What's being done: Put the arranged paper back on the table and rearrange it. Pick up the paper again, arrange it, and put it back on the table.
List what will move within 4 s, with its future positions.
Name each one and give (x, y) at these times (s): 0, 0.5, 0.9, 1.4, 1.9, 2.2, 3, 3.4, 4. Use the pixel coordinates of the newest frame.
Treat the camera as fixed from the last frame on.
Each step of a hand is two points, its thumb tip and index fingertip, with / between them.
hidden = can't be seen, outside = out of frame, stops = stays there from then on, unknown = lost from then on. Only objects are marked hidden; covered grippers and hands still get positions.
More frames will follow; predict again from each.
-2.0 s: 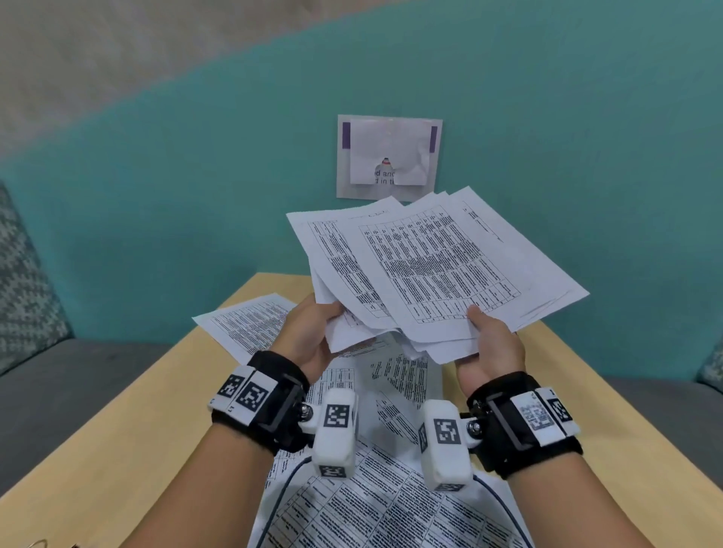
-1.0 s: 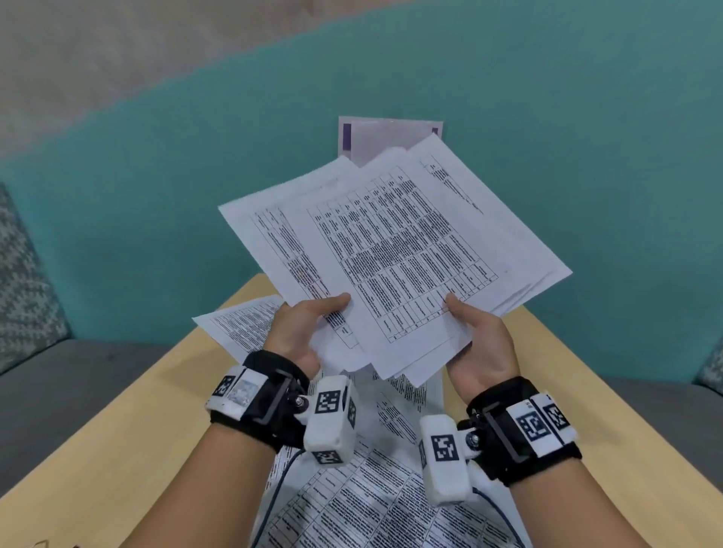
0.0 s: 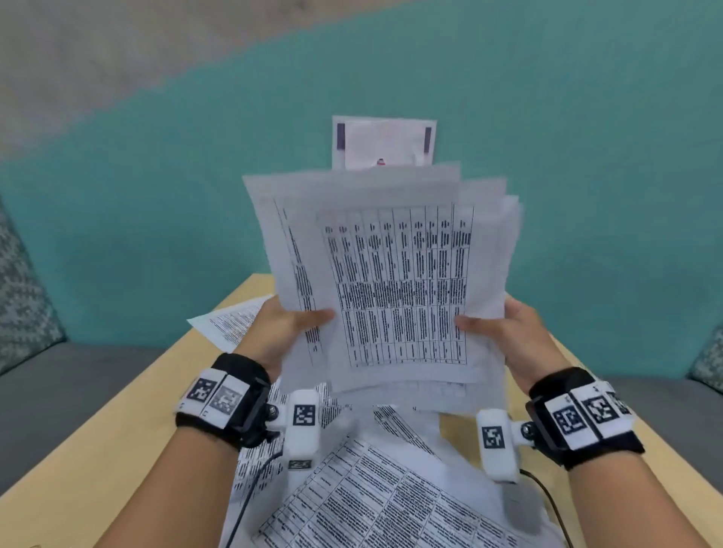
stack of printed papers: (390, 288) (404, 315) (410, 316) (420, 319) (423, 338) (411, 296) (403, 315) stops
left hand: (335, 314)/(330, 292) (336, 321)/(328, 295) (313, 313)/(328, 302) (362, 331)/(332, 298) (362, 307)/(368, 294) (349, 287)/(352, 272) (337, 309)/(339, 287) (348, 334)/(350, 308) (350, 341)/(347, 315)
right hand: (454, 323)/(457, 303) (456, 319)/(456, 303) (456, 325)/(461, 302) (469, 335)/(467, 312) (472, 320)/(470, 310) (461, 296)/(460, 274) (458, 318)/(453, 286) (449, 335)/(442, 307) (445, 339)/(440, 309)

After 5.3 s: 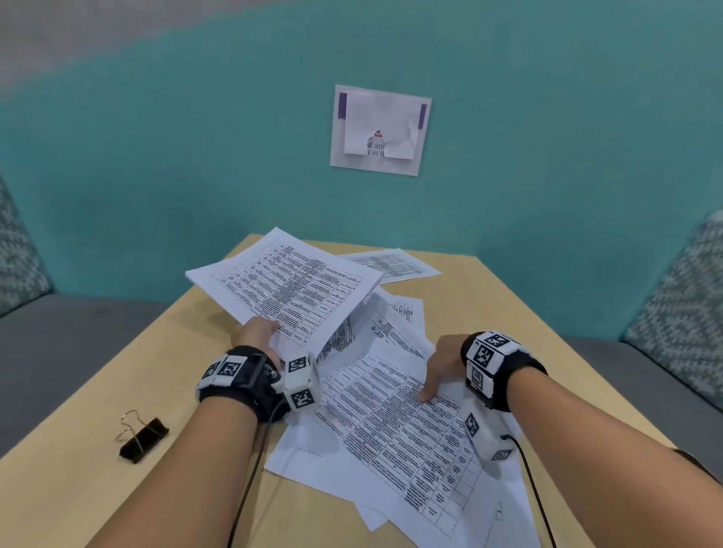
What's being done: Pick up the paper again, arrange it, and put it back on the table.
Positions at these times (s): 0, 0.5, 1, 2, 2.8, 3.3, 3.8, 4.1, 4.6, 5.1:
stack of printed papers: (288, 288) (289, 288) (292, 288) (310, 289) (318, 289) (301, 286) (317, 298) (361, 313) (373, 335) (399, 261)
bunch of loose printed sheets: (401, 429) (392, 421) (421, 375) (381, 390) (375, 384) (437, 339) (517, 222) (407, 272) hidden hidden
left hand: (281, 322)/(265, 327) (280, 327)/(253, 330) (286, 327)/(278, 330) (302, 331)/(288, 343) (315, 328)/(294, 342) (305, 326)/(295, 336) (304, 335)/(296, 333) (317, 331)/(310, 323) (327, 346)/(324, 330) (336, 286)/(330, 256)
right hand: (416, 395)/(442, 379) (415, 390)/(429, 373) (454, 338)/(459, 336) (373, 333)/(388, 324) (377, 346)/(391, 338) (479, 321)/(482, 325) (527, 247)/(539, 266) (433, 267)/(454, 283) (418, 337)/(421, 332) (434, 285)/(433, 274)

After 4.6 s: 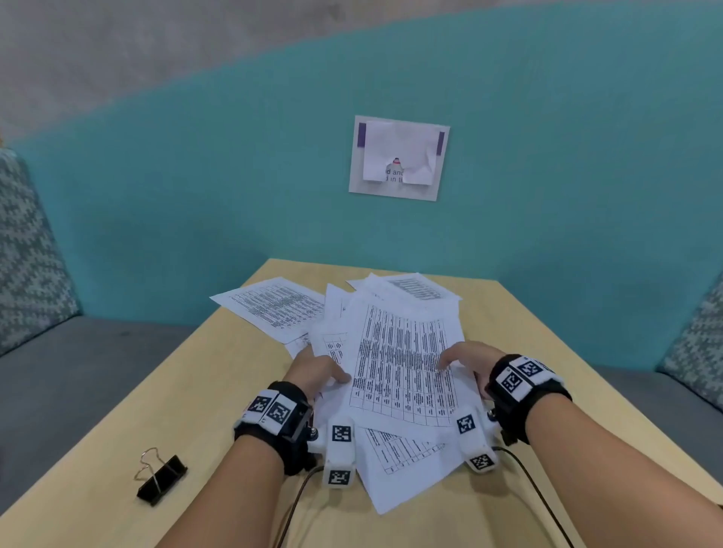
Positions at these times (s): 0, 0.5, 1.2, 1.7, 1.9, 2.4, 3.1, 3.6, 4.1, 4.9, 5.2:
stack of printed papers: (395, 367) (423, 292) (429, 274) (385, 265) (377, 244) (399, 229) (422, 282) (414, 291) (450, 241) (417, 252) (409, 257)
left hand: (348, 379)/(344, 361) (358, 317)/(352, 286) (366, 288)/(365, 270) (353, 283)/(345, 269) (357, 270)/(336, 282) (372, 264)/(368, 260) (348, 273)/(341, 266) (347, 315)/(339, 302) (360, 274)/(356, 281) (347, 239)/(354, 241) (339, 238)/(342, 244)
right hand: (442, 370)/(445, 364) (459, 316)/(458, 304) (456, 296)/(458, 285) (449, 298)/(480, 287) (440, 284)/(426, 297) (436, 282)/(429, 276) (483, 303)/(486, 291) (471, 303)/(474, 295) (479, 288)/(479, 287) (454, 294)/(442, 289) (450, 301)/(445, 291)

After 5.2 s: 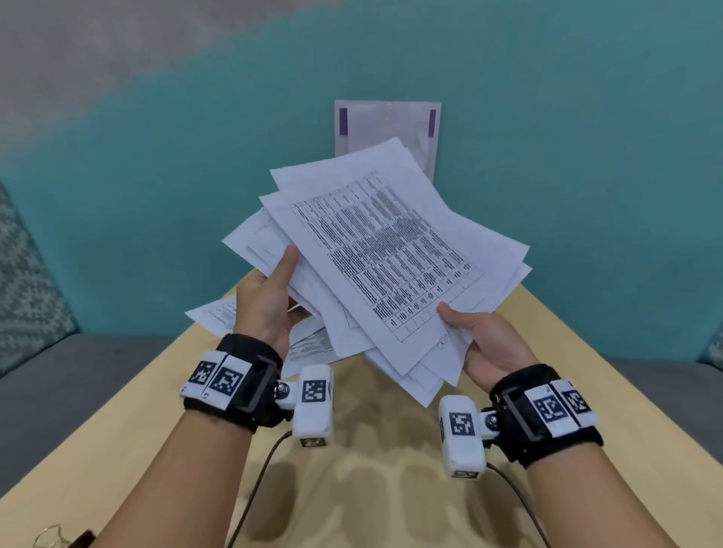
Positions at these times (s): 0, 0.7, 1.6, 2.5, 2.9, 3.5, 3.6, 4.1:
stack of printed papers: (382, 260) (357, 253) (420, 257) (393, 261) (401, 274) (438, 239) (425, 230) (401, 290)
left hand: (292, 244)/(301, 250) (308, 278)/(293, 249) (315, 280)/(330, 280) (319, 284)/(315, 272) (325, 282)/(324, 260) (367, 287)/(351, 259) (347, 285)/(326, 256) (307, 298)/(296, 264)
right hand: (436, 311)/(432, 297) (485, 265)/(505, 259) (469, 289)/(466, 279) (450, 293)/(444, 285) (455, 286)/(455, 272) (465, 268)/(459, 277) (461, 266)/(451, 265) (488, 297)/(489, 276)

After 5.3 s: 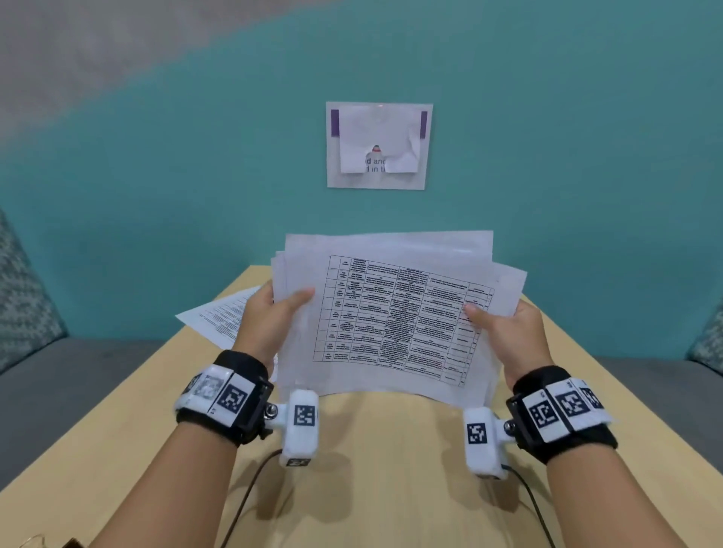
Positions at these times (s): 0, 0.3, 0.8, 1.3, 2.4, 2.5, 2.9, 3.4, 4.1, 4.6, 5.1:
stack of printed papers: (395, 316) (395, 316) (395, 318) (402, 312) (387, 252) (387, 241) (387, 284) (384, 299) (397, 305) stops
left hand: (310, 289)/(309, 279) (286, 236)/(296, 259) (291, 248)/(284, 251) (298, 242)/(284, 246) (325, 267)/(319, 252) (328, 273)/(322, 259) (331, 297)/(332, 277) (333, 287)/(329, 262) (337, 299)/(338, 269) (337, 303)/(338, 275) (340, 294)/(340, 266)
right hand: (465, 307)/(467, 296) (464, 309)/(466, 298) (464, 310)/(464, 298) (478, 284)/(477, 279) (450, 275)/(445, 257) (446, 272)/(442, 253) (436, 303)/(432, 279) (445, 294)/(448, 279) (495, 206)/(496, 214) (485, 222)/(484, 192) (477, 136)/(477, 123)

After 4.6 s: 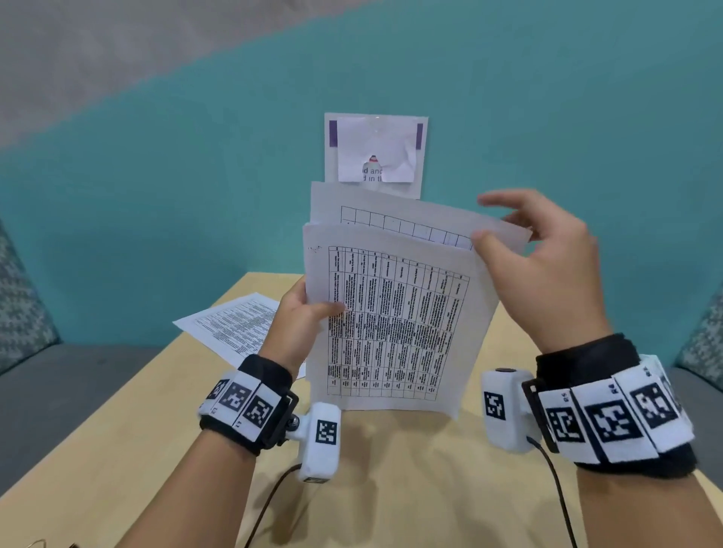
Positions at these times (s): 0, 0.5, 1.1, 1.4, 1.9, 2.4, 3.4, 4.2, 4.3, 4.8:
stack of printed papers: (395, 316) (395, 316) (390, 333) (378, 342) (332, 330) (327, 331) (379, 297) (382, 317) stops
single printed sheet: (412, 217) (421, 213) (432, 203) (478, 236) (475, 301) (535, 237) hidden hidden hidden hidden
left hand: (337, 309)/(338, 282) (340, 300)/(340, 273) (334, 303)/(334, 271) (324, 307)/(327, 279) (273, 311)/(272, 281) (269, 307)/(278, 286) (318, 278)/(322, 265) (321, 310)/(331, 287) (321, 310)/(332, 285) (334, 326)/(333, 298)
right hand: (479, 233)/(478, 204) (472, 152)/(471, 140) (494, 223)/(504, 220) (535, 245)/(537, 248) (559, 270)/(558, 272) (622, 252)/(623, 256) (423, 305)/(421, 285) (437, 322)/(431, 294) (439, 317)/(433, 290) (430, 333)/(425, 307)

